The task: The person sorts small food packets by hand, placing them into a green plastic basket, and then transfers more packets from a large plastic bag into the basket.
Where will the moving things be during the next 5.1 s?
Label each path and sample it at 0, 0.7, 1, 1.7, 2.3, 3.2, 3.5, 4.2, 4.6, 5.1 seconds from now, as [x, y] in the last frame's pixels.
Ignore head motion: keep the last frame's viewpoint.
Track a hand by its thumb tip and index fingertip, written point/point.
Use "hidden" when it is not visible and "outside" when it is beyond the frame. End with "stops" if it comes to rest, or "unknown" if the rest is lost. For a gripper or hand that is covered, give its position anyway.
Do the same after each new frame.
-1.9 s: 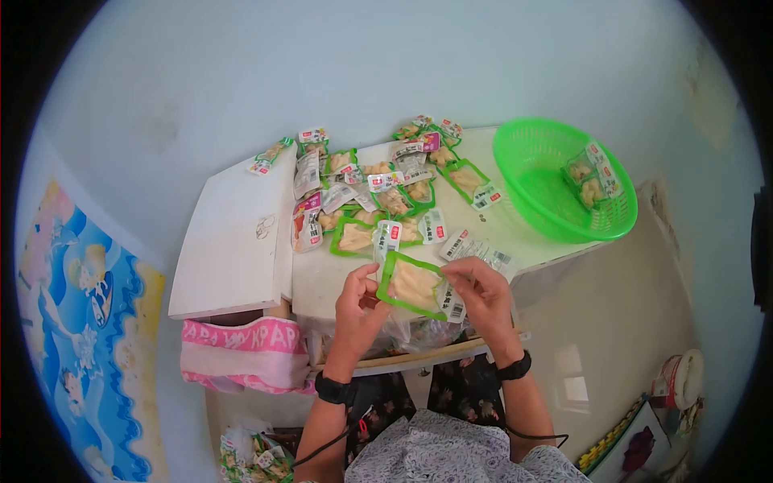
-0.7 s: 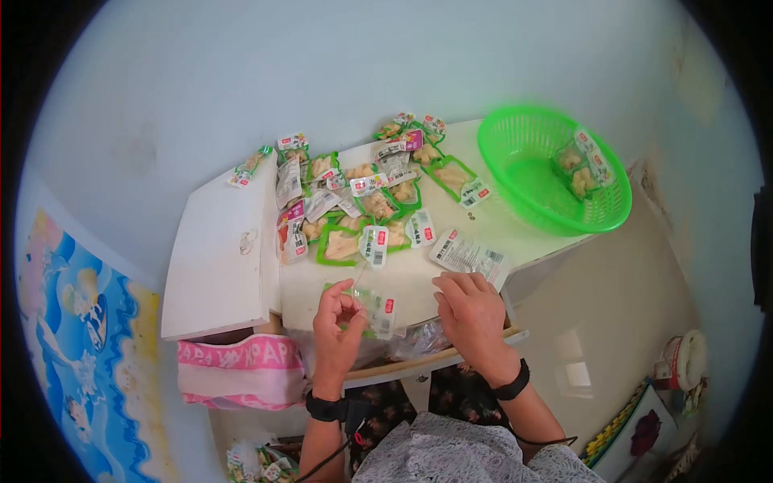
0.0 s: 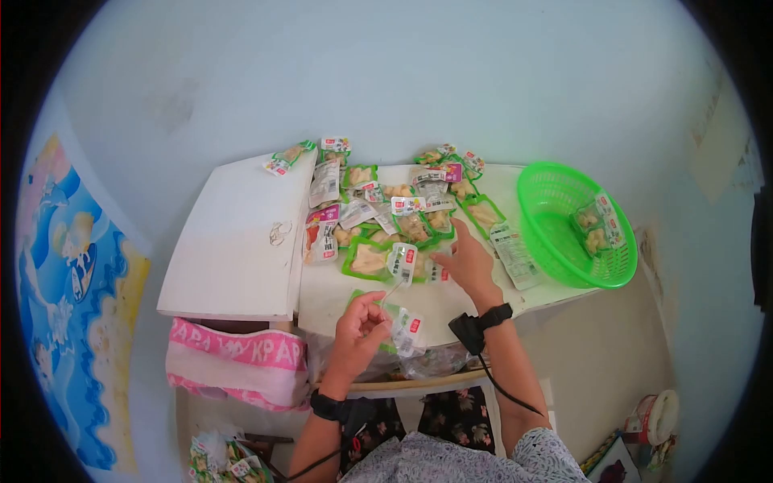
clear zip bag: [389, 320] [399, 310] [407, 330] [399, 330] [407, 309] [413, 335] [412, 326] [414, 330] [415, 310] [401, 306]
green-edged food packet: [389, 321] [396, 308] [402, 325] hidden hidden [414, 317] [411, 302] [410, 306] [399, 300] [385, 292]
green-edged food packet with red dot: [425, 266] [488, 283] [474, 320] [396, 330] [409, 321] [414, 352] [412, 344] [414, 347] [405, 333] [396, 331]
left hand: [388, 325]/[383, 297] [411, 312]/[406, 279] [401, 328]/[391, 286] [449, 347]/[444, 307] [426, 350]/[417, 309] [407, 305]/[407, 293] [397, 292]/[393, 287] [407, 291]/[403, 287] [432, 277]/[434, 268] [404, 320]/[403, 298]
right hand: [434, 257]/[453, 224] [505, 290]/[509, 286] [510, 314]/[511, 310] [435, 329]/[429, 316] [430, 276]/[417, 273] [454, 330]/[450, 317] [447, 320]/[452, 307] [442, 311]/[445, 309] [427, 306]/[430, 293] [432, 306]/[426, 295]

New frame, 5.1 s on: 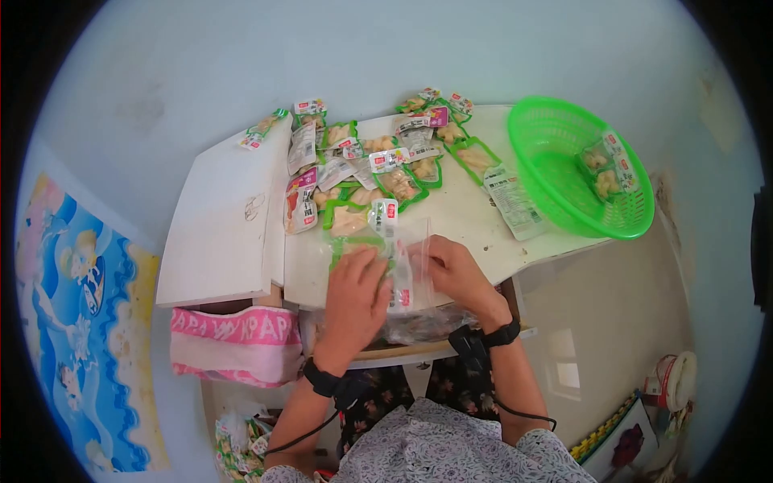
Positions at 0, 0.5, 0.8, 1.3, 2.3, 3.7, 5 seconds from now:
clear zip bag: [384, 268] [368, 276] [373, 279] [373, 279] [374, 280] [378, 274] [380, 274]
green-edged food packet: [368, 254] [361, 256] [363, 261] [363, 261] [365, 271] hidden hidden
green-edged food packet with red dot: [380, 296] [369, 306] [362, 301] [362, 301] [355, 304] [364, 301] [365, 298]
green-edged food packet with barcode: [360, 217] [360, 217] [362, 218] [348, 201] [498, 264] [380, 257] [368, 252]
left hand: [385, 283]/[382, 260] [384, 300]/[382, 281] [340, 223]/[325, 204] [326, 192]/[320, 182] [434, 298]/[407, 273] [390, 305]/[377, 276] [371, 217]/[361, 196]
right hand: [417, 265]/[410, 253] [448, 247]/[445, 235] [443, 248]/[439, 240] [444, 247]/[443, 238] [514, 280]/[508, 271] [409, 269]/[425, 272] [440, 246]/[437, 256]

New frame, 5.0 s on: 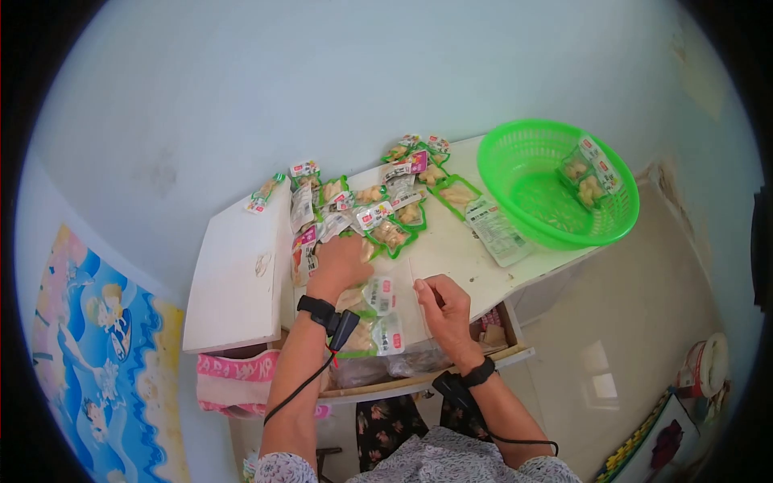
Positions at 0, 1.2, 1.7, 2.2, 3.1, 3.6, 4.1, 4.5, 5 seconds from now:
clear zip bag: [377, 314] [362, 319] [372, 316] [372, 320] [372, 315] [391, 299] stops
green-edged food packet with barcode: [362, 296] [355, 303] [358, 298] [352, 300] [359, 296] [374, 277] stops
green-edged food packet with red dot: [361, 248] [460, 317] [454, 306] [413, 309] [369, 329] [389, 313] [386, 319] stops
green-edged food packet: [335, 191] [335, 191] [335, 191] [335, 191] [335, 191] [335, 191] [335, 191] [336, 189] [413, 186]
left hand: [365, 264]/[354, 246] [385, 332]/[366, 303] [428, 319]/[406, 307] [420, 321]/[416, 315] [353, 331]/[315, 306] [366, 316]/[343, 287] [341, 223]/[333, 207] [333, 196]/[328, 190] [440, 200]/[462, 169]
right hand: [420, 284]/[420, 293] [480, 313]/[475, 310] [468, 310]/[464, 306] [430, 313]/[432, 316] [393, 333]/[402, 340] [437, 292]/[440, 291] [453, 285]/[456, 280] stops

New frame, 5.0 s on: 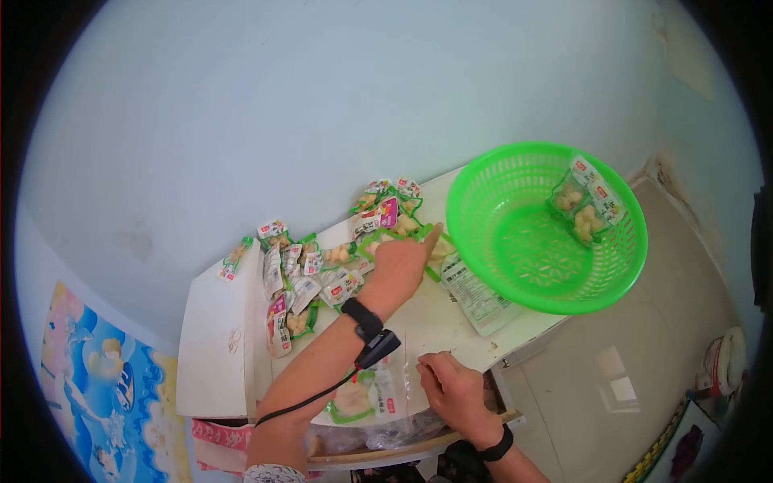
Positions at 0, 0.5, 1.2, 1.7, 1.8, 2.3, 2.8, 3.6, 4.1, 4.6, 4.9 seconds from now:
clear zip bag: [366, 384] [366, 384] [366, 384] [366, 384] [366, 384] [366, 384] [358, 380] [351, 390] [343, 398] [359, 380] [354, 380]
green-edged food packet with red dot: [360, 398] [360, 398] [360, 398] [360, 398] [360, 398] [360, 398] [348, 397] [343, 408] [329, 414] [357, 399] [359, 396]
green-edged food packet: [441, 254] [435, 257] [325, 332] [329, 407] [374, 403] [472, 400] [436, 411] [407, 406] [358, 387] [340, 371] [337, 370]
green-edged food packet: [379, 245] [387, 248] [316, 337] [282, 387] [247, 360] [293, 360] [295, 371] stops
left hand: [410, 260]/[432, 222] [433, 250]/[434, 230] [278, 329]/[276, 320] [253, 405]/[247, 400] [248, 395]/[246, 391] [305, 393]/[292, 368] [399, 415]/[380, 392] [379, 425]/[375, 415] [361, 420]/[347, 405] [333, 410]/[297, 375] [320, 415]/[291, 382]
right hand: [422, 370]/[424, 363] [423, 372]/[425, 365] [413, 383]/[421, 361] [368, 433]/[361, 425] [409, 426]/[407, 417] [503, 404]/[495, 403] [465, 408]/[457, 409] [437, 397]/[429, 399] [387, 389]/[385, 381] [378, 375]/[383, 353] [389, 362]/[392, 344]

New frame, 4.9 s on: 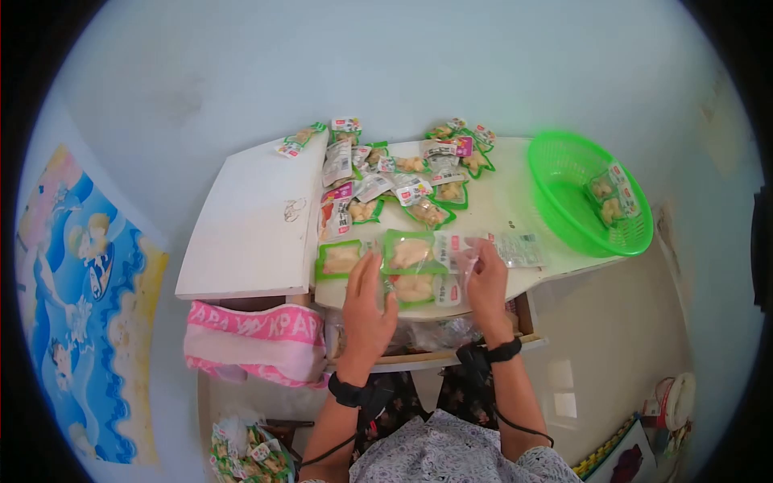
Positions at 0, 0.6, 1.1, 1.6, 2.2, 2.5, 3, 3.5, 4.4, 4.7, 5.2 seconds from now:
clear zip bag: [428, 268] [430, 274] [433, 275] [433, 275] [436, 277] [436, 277] [432, 278] [437, 284] [376, 241] [393, 259] [411, 266]
green-edged food packet with red dot: [422, 289] [422, 293] [418, 293] [418, 293] [411, 295] [412, 296] [402, 296] hidden hidden hidden hidden
green-edged food packet: [420, 252] [426, 257] [429, 257] [429, 257] [432, 258] [431, 259] [425, 257] [428, 260] [361, 246] [372, 267] hidden
green-edged food packet: [345, 258] [351, 253] [464, 320] [504, 318] [504, 285] [471, 287] [452, 295] [431, 302] [412, 259] [421, 272] hidden
left hand: [388, 297]/[374, 253] [342, 277]/[342, 250] [433, 341]/[457, 326] [466, 340]/[485, 325] [475, 291]/[474, 282] [483, 289]/[481, 284] [389, 276]/[359, 252] [418, 292]/[388, 261] [404, 295]/[352, 262] [397, 293]/[331, 240] [414, 298]/[361, 238]
right hand: [462, 258]/[468, 243] [485, 278]/[485, 270] [515, 308]/[490, 295] [529, 325]/[535, 292] [527, 295]/[525, 291] [493, 290]/[493, 287] [485, 292]/[490, 294] [503, 277]/[499, 277] [419, 221]/[389, 202] [423, 244]/[390, 233] [434, 256]/[417, 210]

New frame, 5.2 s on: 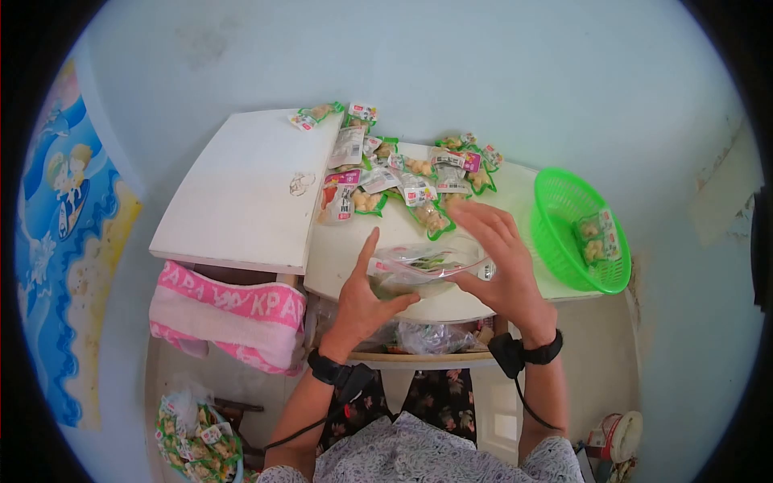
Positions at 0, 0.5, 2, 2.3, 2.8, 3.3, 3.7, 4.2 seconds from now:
clear zip bag: [423, 266] [432, 258] [449, 227] [455, 233] [430, 269] [430, 266] [425, 268] [418, 274]
left hand: [415, 298]/[373, 229] [412, 289]/[405, 261] [444, 257]/[436, 237] [452, 274]/[440, 259] [427, 304]/[414, 264] [419, 303]/[414, 272] [417, 294]/[413, 269] [410, 293]/[407, 270]
right hand: [456, 260]/[456, 214] [476, 254]/[476, 226] [484, 276]/[485, 245] [489, 276]/[482, 244] [458, 295]/[459, 263] [452, 290]/[460, 245] [466, 289]/[479, 255] [489, 291]/[495, 266]

